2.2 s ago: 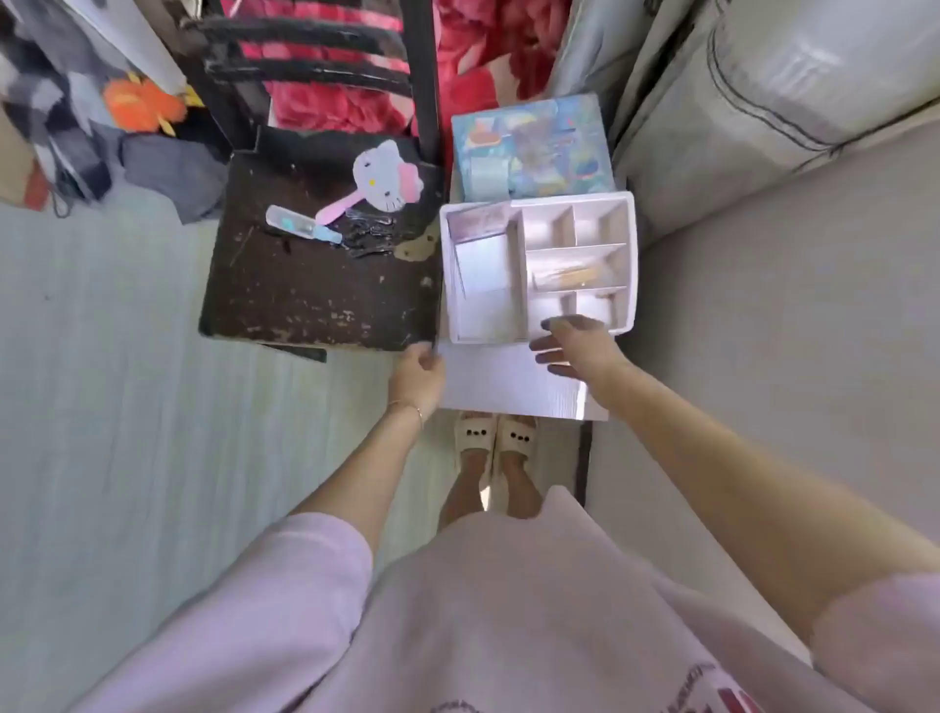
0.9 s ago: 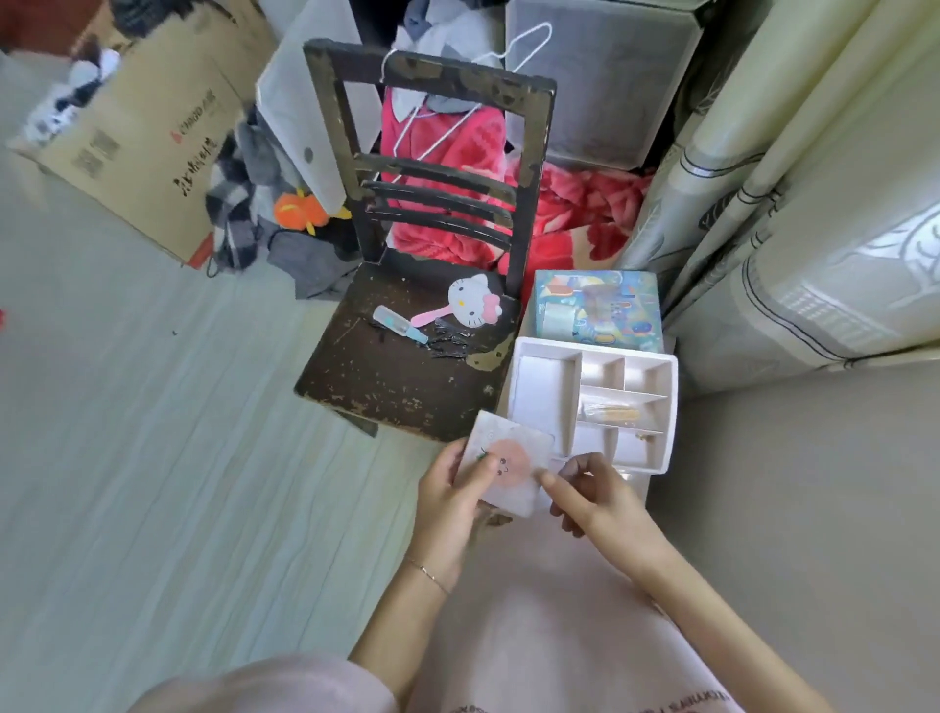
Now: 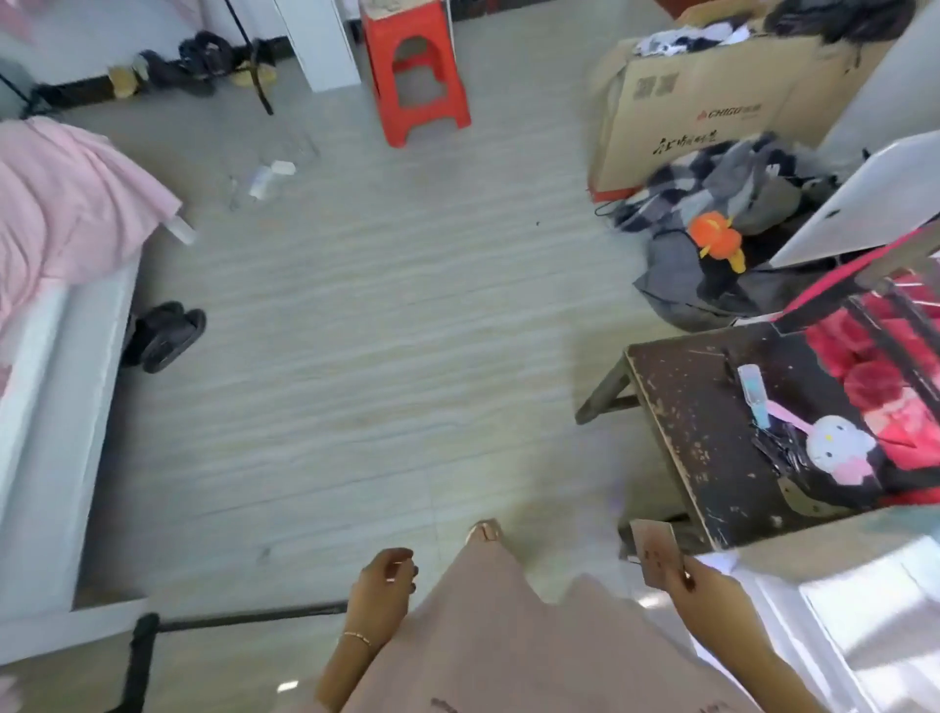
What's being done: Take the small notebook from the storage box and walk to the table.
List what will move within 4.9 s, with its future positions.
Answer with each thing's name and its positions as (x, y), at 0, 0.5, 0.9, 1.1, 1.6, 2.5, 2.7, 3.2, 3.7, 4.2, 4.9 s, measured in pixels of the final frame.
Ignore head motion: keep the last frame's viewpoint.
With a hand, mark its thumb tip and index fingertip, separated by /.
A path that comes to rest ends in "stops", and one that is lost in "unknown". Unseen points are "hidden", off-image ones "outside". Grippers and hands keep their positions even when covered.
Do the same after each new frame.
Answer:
small pink notebook: (656, 551) (533, 368) (488, 219) (447, 159) (388, 94) outside outside outside outside outside outside
left hand: (406, 567)/(413, 559) (336, 405)/(346, 402) (329, 256)/(337, 258) (313, 219)/(321, 221) (259, 149)/(268, 151) (220, 4)/(225, 7) (217, 14)/(223, 18) outside outside outside outside
right hand: (656, 553)/(658, 578) (549, 384)/(552, 399) (501, 230)/(505, 245) (461, 171)/(467, 179) (398, 99)/(404, 117) outside outside outside outside outside outside

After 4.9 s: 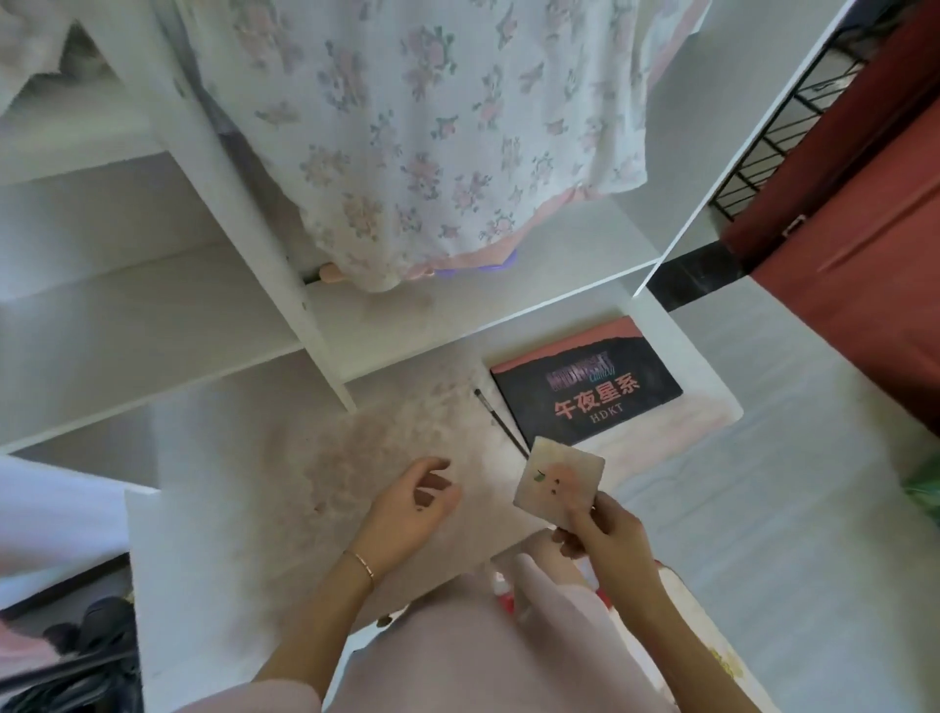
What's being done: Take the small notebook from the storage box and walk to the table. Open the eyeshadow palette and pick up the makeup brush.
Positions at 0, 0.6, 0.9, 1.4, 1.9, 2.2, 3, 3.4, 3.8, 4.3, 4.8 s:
small pink notebook: (560, 482) (543, 381) (512, 400) (495, 470) (448, 447) (458, 452) stops
black eyeshadow palette: (586, 382) (586, 382) (586, 382) (586, 382) (586, 382) (586, 382) (618, 399) (632, 407) (609, 412) (609, 414) (575, 379)
left hand: (456, 485)/(452, 458) (545, 400)/(512, 369) (484, 408)/(495, 404) (453, 457)/(467, 459) (425, 429)/(384, 418) (501, 432)/(482, 406) (543, 398)/(546, 383) (551, 381)/(564, 383) (495, 361)/(499, 372) (580, 418)/(555, 377) (523, 364)/(513, 334)
right hand: (564, 492)/(557, 518) (555, 382)/(535, 375) (548, 403)/(550, 391) (537, 483)/(534, 466) (557, 438)/(540, 394) (560, 447)/(543, 378) (587, 397)/(570, 374) (581, 359)/(582, 355) (558, 374)/(538, 345) (588, 407)/(565, 375) (546, 362)/(528, 336)

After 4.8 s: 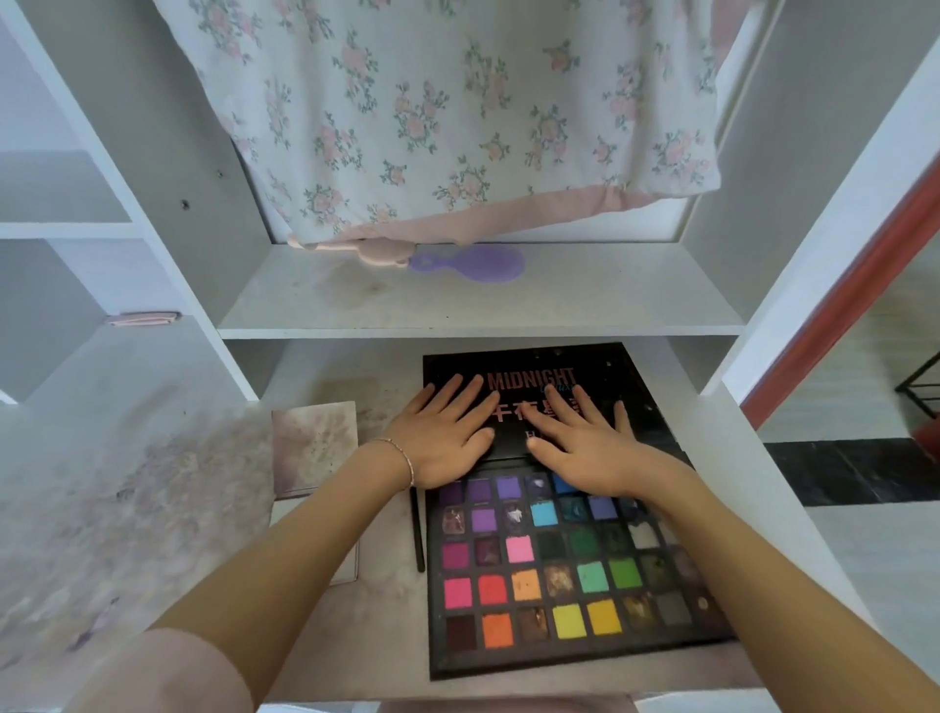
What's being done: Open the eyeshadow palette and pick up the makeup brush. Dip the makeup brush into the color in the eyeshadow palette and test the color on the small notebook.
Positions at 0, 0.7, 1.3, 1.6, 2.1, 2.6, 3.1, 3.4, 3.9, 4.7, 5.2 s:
small pink notebook: (314, 485) (314, 485) (314, 485) (314, 485) (365, 487) (406, 487) (422, 488) stops
thin black makeup brush: (414, 512) (414, 512) (377, 505) (340, 473) (512, 511) (542, 462) (523, 454) (526, 450) (522, 454) (521, 457) (525, 450)
left hand: (489, 427)/(495, 385) (322, 437)/(340, 418) (282, 467)/(279, 454) (279, 468)/(282, 461) (320, 460)/(328, 459) (360, 454)/(368, 448) (367, 457)/(366, 431) (371, 461)/(377, 447) (374, 462)/(381, 456) stops
right hand: (524, 436)/(517, 397) (447, 421)/(443, 425) (391, 443)/(410, 452) (396, 407)/(387, 416) (532, 425)/(504, 415) (537, 445)/(517, 448) (515, 438)/(505, 444) (515, 436)/(508, 450) (509, 444)/(502, 461) (511, 448)/(506, 465) (517, 437)/(509, 452)

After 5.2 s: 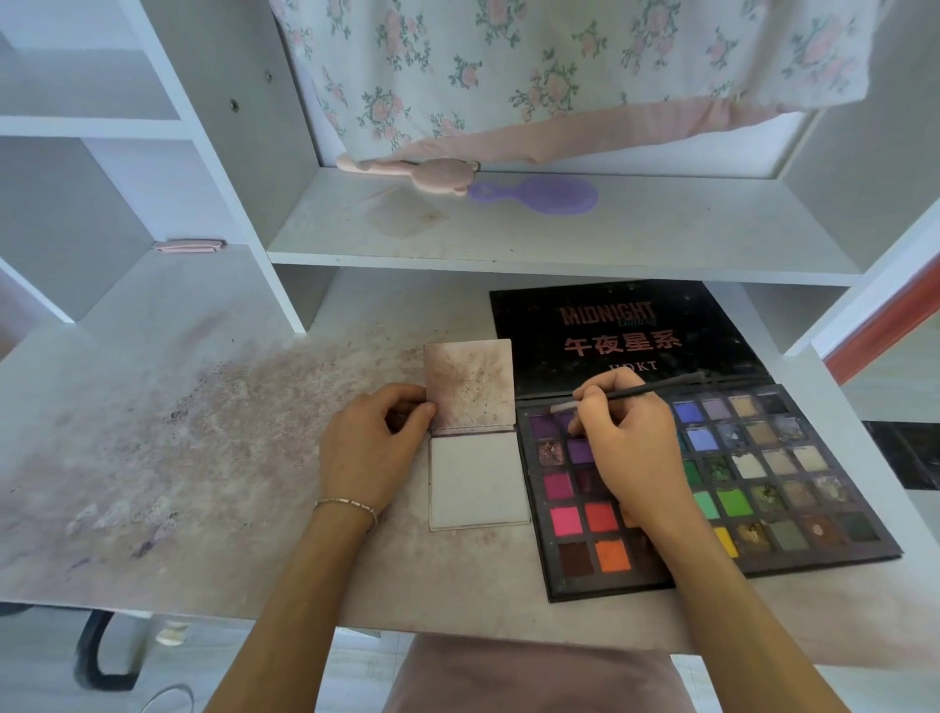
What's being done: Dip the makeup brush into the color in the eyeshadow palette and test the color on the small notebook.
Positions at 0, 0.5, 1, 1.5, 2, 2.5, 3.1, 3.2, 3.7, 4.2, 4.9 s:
thin black makeup brush: (620, 393) (513, 409) (503, 414) (501, 416) (499, 415) (500, 414) (506, 410) (516, 405) (642, 400) (650, 432) (657, 428)
right hand: (582, 386)/(574, 400) (471, 411)/(472, 420) (461, 412)/(461, 422) (461, 415)/(459, 424) (461, 413)/(459, 424) (462, 413)/(460, 423) (466, 405)/(461, 416) (476, 400)/(469, 406) (594, 385)/(576, 387) (599, 419)/(592, 427) (605, 417)/(601, 427)

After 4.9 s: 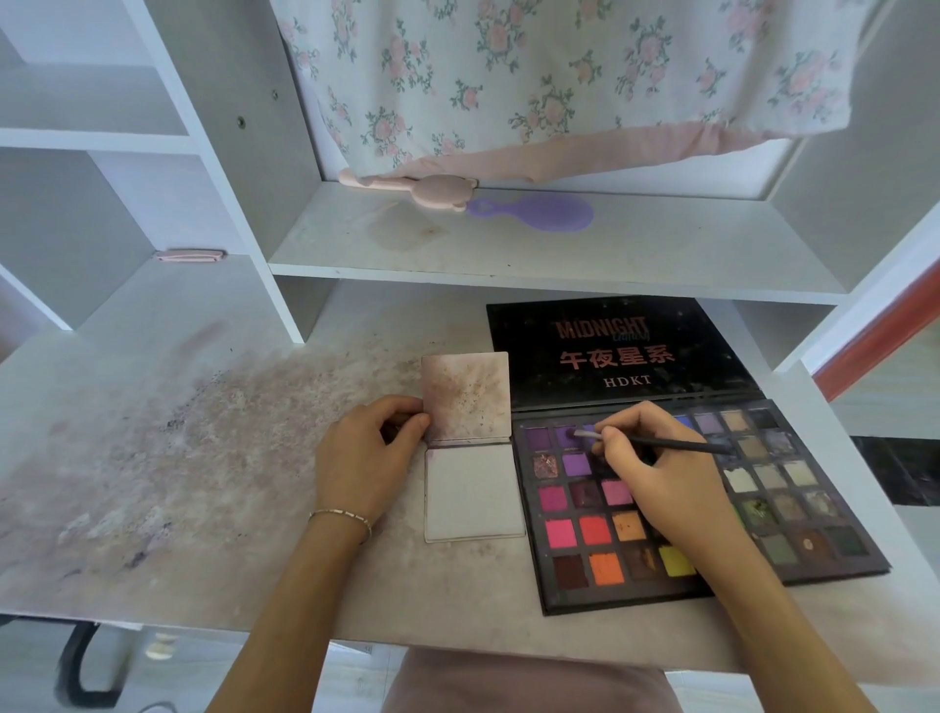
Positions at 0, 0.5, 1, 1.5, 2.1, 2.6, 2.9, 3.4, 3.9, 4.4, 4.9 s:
thin black makeup brush: (651, 441) (618, 438) (507, 433) (507, 433) (507, 434) (508, 435) (506, 434) (508, 429) (606, 399) (691, 409) (669, 414)
right hand: (600, 430)/(596, 440) (567, 427)/(562, 435) (464, 434)/(464, 439) (465, 437)/(465, 441) (464, 436)/(464, 439) (464, 437)/(464, 441) (463, 436)/(464, 440) (467, 432)/(468, 437) (558, 393)/(537, 380) (636, 410)/(634, 415) (622, 413)/(622, 422)

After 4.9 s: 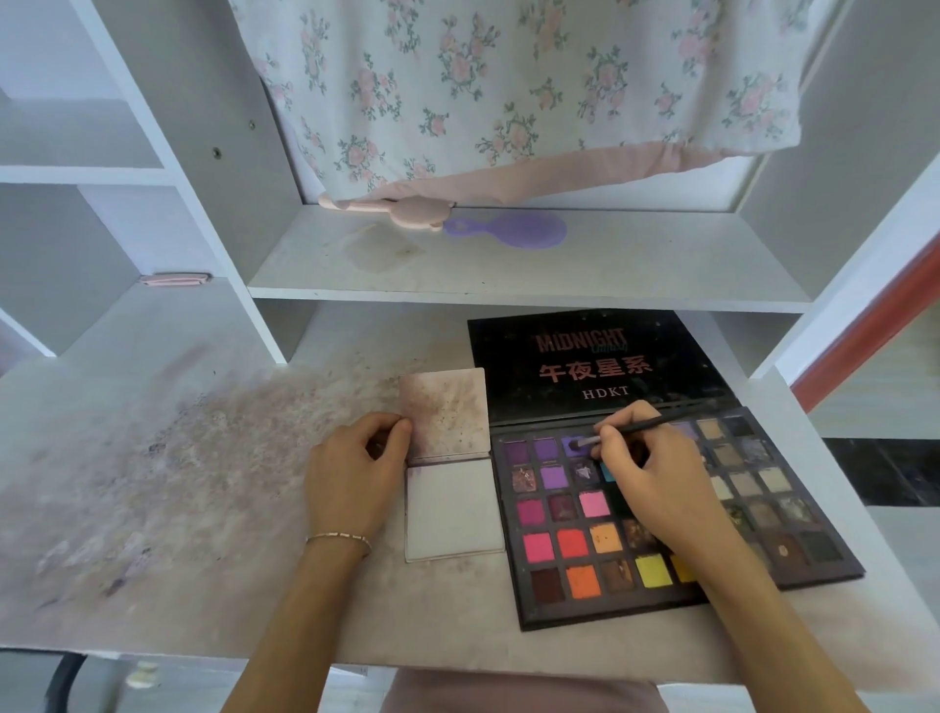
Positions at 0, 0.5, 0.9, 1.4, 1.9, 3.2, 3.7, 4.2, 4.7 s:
thin black makeup brush: (642, 425) (641, 426) (649, 421) (514, 435) (491, 444) (490, 444) (491, 447) (492, 439) (530, 421)
right hand: (598, 425)/(596, 434) (597, 428)/(597, 436) (604, 420)/(602, 427) (474, 437)/(472, 442) (455, 445)/(452, 449) (455, 447)/(452, 451) (455, 450)/(450, 454) (456, 442)/(453, 446) (492, 418)/(471, 405)

